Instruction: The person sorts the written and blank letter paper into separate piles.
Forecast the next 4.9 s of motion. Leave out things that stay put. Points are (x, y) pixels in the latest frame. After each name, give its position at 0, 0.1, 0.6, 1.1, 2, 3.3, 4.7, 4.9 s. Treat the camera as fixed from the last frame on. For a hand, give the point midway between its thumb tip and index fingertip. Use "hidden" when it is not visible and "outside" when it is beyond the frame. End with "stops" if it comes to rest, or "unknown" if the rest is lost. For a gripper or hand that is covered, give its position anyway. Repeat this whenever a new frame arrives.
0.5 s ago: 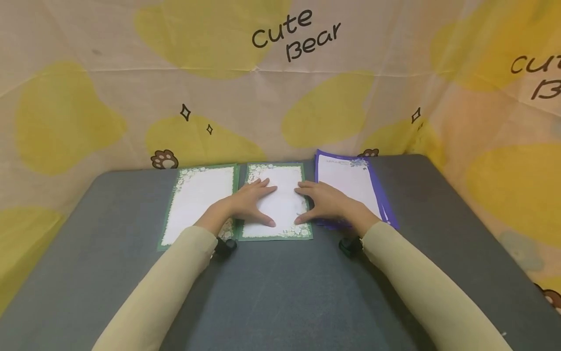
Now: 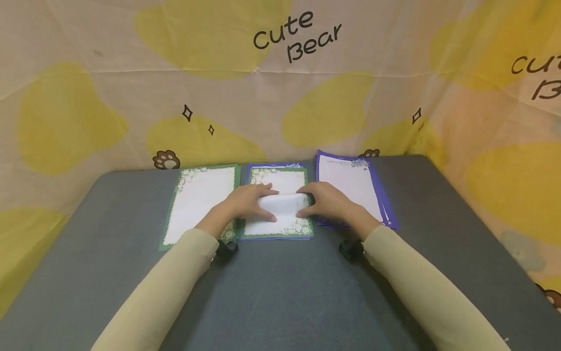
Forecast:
green-bordered letter paper: (279, 202) (279, 202) (277, 201) (281, 202) (262, 187) (203, 205) stops
purple-bordered letter paper: (275, 166) (275, 166) (275, 166) (275, 166) (275, 166) (275, 166) (277, 202) (277, 201)
left hand: (274, 205) (273, 206) (272, 202) (266, 190) (233, 180) (178, 199) (265, 203) (264, 199)
right hand: (293, 206) (292, 205) (301, 184) (295, 182) (281, 171) (228, 193) (290, 194) unknown

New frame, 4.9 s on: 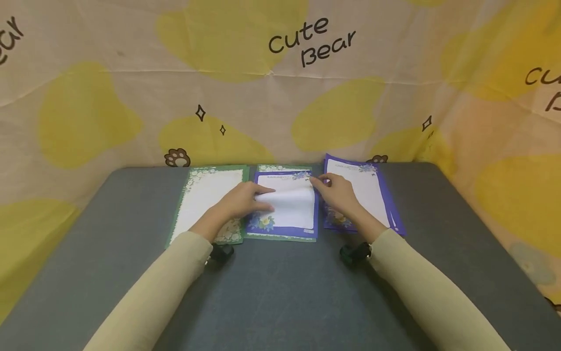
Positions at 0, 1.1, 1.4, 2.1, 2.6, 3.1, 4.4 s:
purple-bordered letter paper: (285, 203) (301, 182) (320, 184) (348, 193) (354, 197) (359, 200) (359, 200)
green-bordered letter paper: (285, 169) (285, 169) (285, 169) (285, 169) (285, 169) (285, 169) (282, 202)
left hand: (271, 200) (272, 177) (290, 179) (316, 189) (327, 185) (312, 187) (267, 197)

